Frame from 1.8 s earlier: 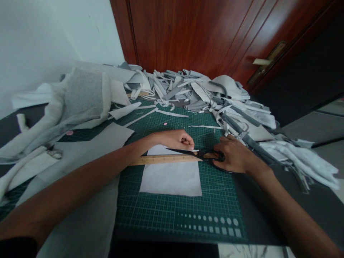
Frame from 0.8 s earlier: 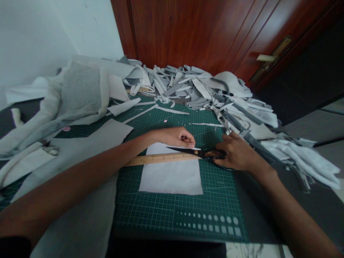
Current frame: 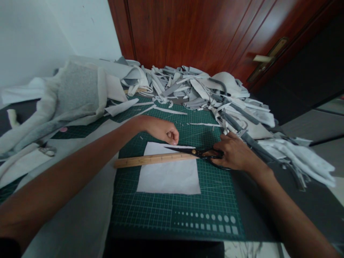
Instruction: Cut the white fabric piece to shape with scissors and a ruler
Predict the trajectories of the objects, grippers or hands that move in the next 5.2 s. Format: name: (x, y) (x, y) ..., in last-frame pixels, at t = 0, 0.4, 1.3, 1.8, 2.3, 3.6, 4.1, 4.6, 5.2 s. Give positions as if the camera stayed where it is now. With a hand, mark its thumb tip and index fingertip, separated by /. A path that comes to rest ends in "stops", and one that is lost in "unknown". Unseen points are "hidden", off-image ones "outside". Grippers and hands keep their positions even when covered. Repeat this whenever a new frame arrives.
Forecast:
black tailor scissors: (195, 152) (196, 153) (196, 153) (196, 153) (192, 153) (191, 152) (191, 152) (191, 153) (187, 152)
right hand: (210, 158)/(217, 157) (210, 158)/(217, 157) (211, 157)/(217, 155) (211, 157)/(219, 156) (206, 159)/(214, 159) (204, 160)/(213, 159) (204, 159)/(213, 159) (204, 159)/(214, 159) (201, 159)/(212, 160)

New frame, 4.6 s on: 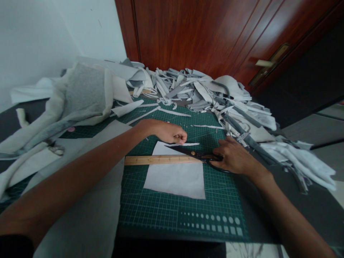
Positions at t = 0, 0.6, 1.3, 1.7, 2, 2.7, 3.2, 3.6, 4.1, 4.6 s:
black tailor scissors: (195, 154) (192, 153) (187, 151) (187, 151) (187, 150) (187, 150) (186, 151) (186, 151) (193, 146) (204, 136)
thin white fabric strip: (184, 145) (181, 144) (179, 144) (178, 143) (178, 143) (178, 142) (179, 142) (181, 139) (191, 115) (182, 119)
left hand: (182, 144)/(178, 146) (183, 144)/(179, 146) (183, 143)/(179, 145) (183, 143)/(179, 145) (183, 144)/(179, 145) (183, 143)/(180, 144) (184, 142)/(180, 143) (186, 138)/(182, 141) (187, 116)/(186, 119) (177, 111)/(179, 113)
right hand: (208, 160)/(217, 161) (205, 160)/(216, 162) (200, 158)/(210, 159) (200, 158)/(209, 159) (200, 158)/(209, 159) (199, 157)/(210, 158) (199, 156)/(211, 158) (199, 157)/(211, 158) (204, 153)/(214, 155) (217, 140)/(220, 134)

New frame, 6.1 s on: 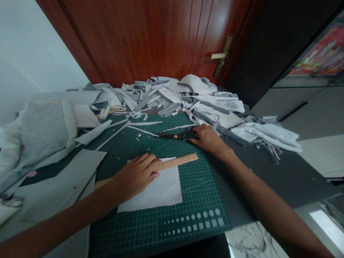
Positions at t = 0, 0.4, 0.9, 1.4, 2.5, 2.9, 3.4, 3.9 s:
black tailor scissors: (178, 137) (178, 136) (180, 133) (181, 135) (180, 153) (179, 154) stops
wooden ruler: (150, 170) (151, 170) (149, 170) (142, 173) stops
left hand: (157, 172)/(162, 166) (153, 170)/(158, 169) (142, 162)/(143, 160) (136, 159)/(136, 163) (136, 160)/(137, 155) (137, 160)/(136, 155) (138, 160)/(136, 158) (138, 160)/(135, 159)
right hand: (190, 139)/(192, 134) (190, 139)/(193, 134) (191, 139)/(196, 138) (191, 139)/(193, 134) (194, 155)/(192, 146) (192, 156)/(191, 148) stops

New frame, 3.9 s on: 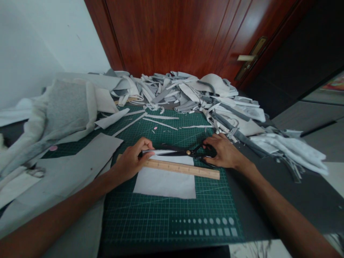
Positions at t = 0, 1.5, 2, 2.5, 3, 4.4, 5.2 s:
black tailor scissors: (190, 153) (190, 153) (191, 153) (190, 153) (191, 153) (195, 150) (199, 150)
right hand: (204, 158)/(204, 149) (203, 158)/(207, 152) (203, 158)/(207, 153) (202, 158)/(209, 155) (202, 157)/(211, 155) (210, 156)/(210, 150) (213, 154)/(213, 149)

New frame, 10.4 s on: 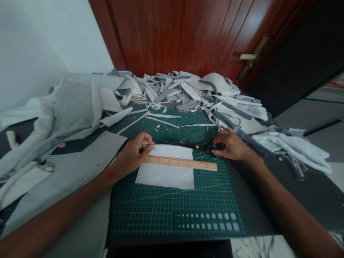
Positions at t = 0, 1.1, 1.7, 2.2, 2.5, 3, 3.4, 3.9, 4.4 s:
black tailor scissors: (198, 147) (193, 148) (190, 148) (189, 149) (189, 149) (191, 146) (191, 147) (188, 150) (187, 151)
right hand: (209, 151)/(216, 149) (206, 154)/(209, 147) (201, 153)/(206, 148) (201, 154)/(207, 149) (200, 154)/(207, 150) (202, 151)/(210, 151) (203, 154)/(208, 150) (200, 154)/(205, 150) (198, 154)/(206, 151)

